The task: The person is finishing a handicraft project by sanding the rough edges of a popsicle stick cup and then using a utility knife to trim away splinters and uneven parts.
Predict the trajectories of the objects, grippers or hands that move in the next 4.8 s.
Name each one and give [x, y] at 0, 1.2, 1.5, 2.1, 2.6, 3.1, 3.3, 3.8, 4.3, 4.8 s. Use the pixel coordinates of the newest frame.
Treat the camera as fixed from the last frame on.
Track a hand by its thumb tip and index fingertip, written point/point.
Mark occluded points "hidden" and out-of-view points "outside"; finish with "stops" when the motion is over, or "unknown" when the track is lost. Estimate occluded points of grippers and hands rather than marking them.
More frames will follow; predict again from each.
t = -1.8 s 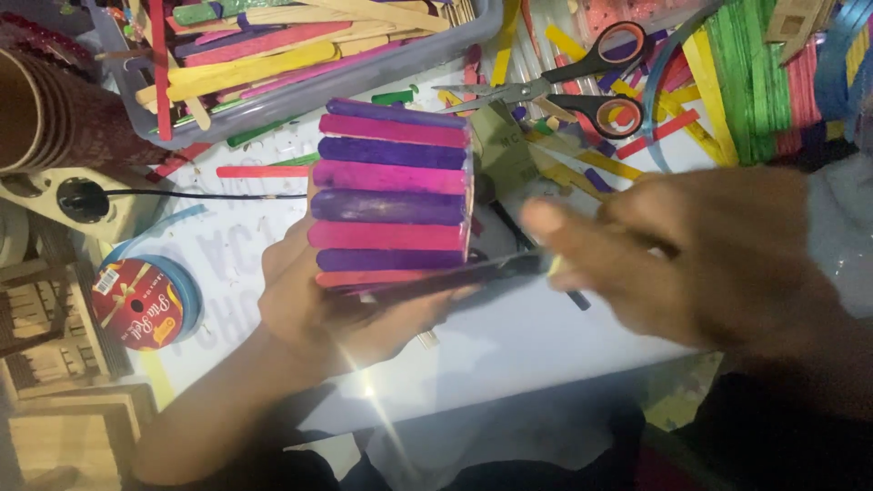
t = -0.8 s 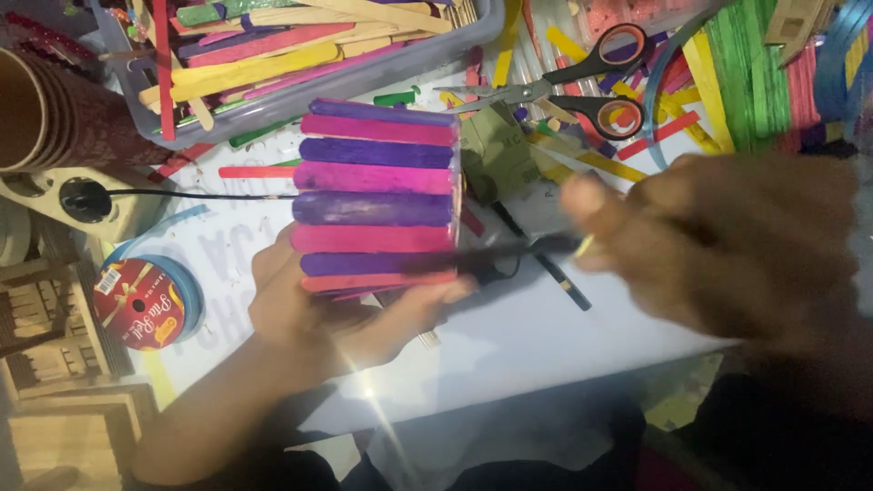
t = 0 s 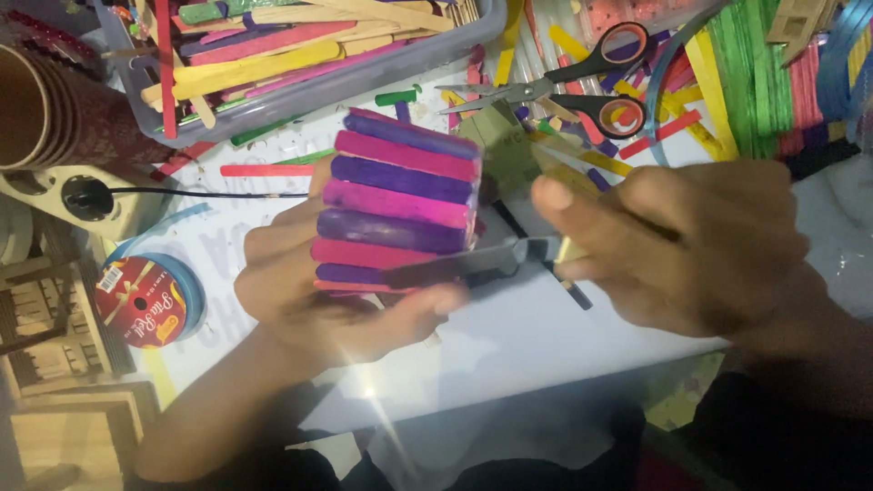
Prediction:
pink and purple popsicle stick cup: [398, 202] [390, 210] [387, 210] [399, 214] [382, 214] [402, 215] stops
yellow-handled utility knife: [552, 251] [536, 274] [549, 257] [527, 282] [582, 276] [533, 281] [541, 264] [532, 282] [550, 268] [540, 274]
left hand: [462, 295]/[418, 260] [479, 286]/[431, 251] [466, 291]/[403, 259] [483, 293]/[441, 257] [452, 282]/[406, 279] [478, 288]/[440, 257] [472, 281]/[431, 252] [467, 282]/[423, 256] [473, 288]/[426, 262] [470, 290]/[426, 261]
right hand: [558, 255]/[554, 198] [535, 256]/[525, 223] [554, 252]/[541, 205] [523, 257]/[512, 235] [572, 227]/[578, 225] [536, 249]/[520, 232] [540, 240]/[532, 217] [533, 253]/[520, 236] [552, 244]/[540, 228] [547, 248]/[529, 224]

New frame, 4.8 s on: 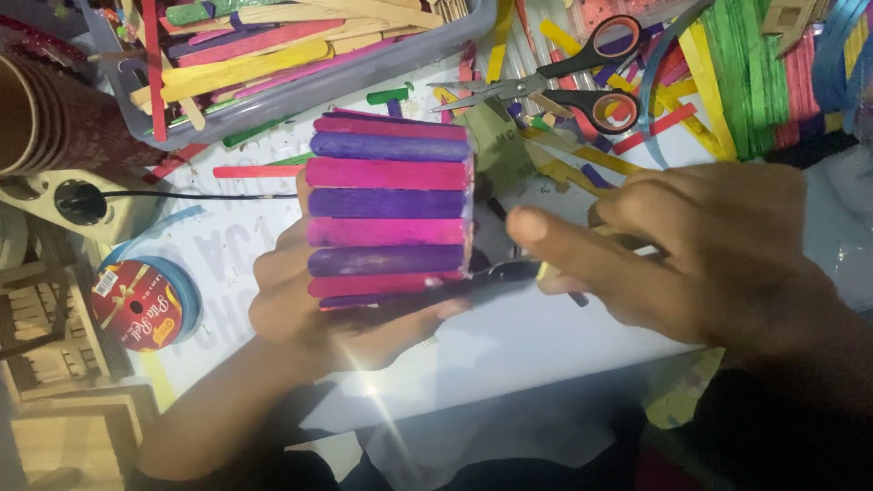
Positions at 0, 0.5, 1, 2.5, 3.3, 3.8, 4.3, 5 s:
pink and purple popsicle stick cup: [390, 210] [410, 209] [404, 201] [395, 201] [389, 192] [385, 196] [397, 196] [395, 169]
yellow-handled utility knife: [533, 271] [529, 277] [547, 253] [542, 254] [536, 249] [529, 254] [665, 139] [669, 191]
left hand: [462, 289]/[417, 260] [488, 280]/[436, 268] [467, 288]/[425, 261] [463, 296]/[427, 261] [464, 283]/[425, 244] [464, 285]/[411, 256] [454, 287]/[420, 256] [458, 242]/[440, 216]
right hand: [541, 246]/[520, 222] [529, 251]/[514, 230] [563, 233]/[552, 194] [545, 223]/[535, 205] [537, 227]/[527, 204] [539, 235]/[520, 213] [675, 176]/[689, 64] [587, 181]/[590, 192]

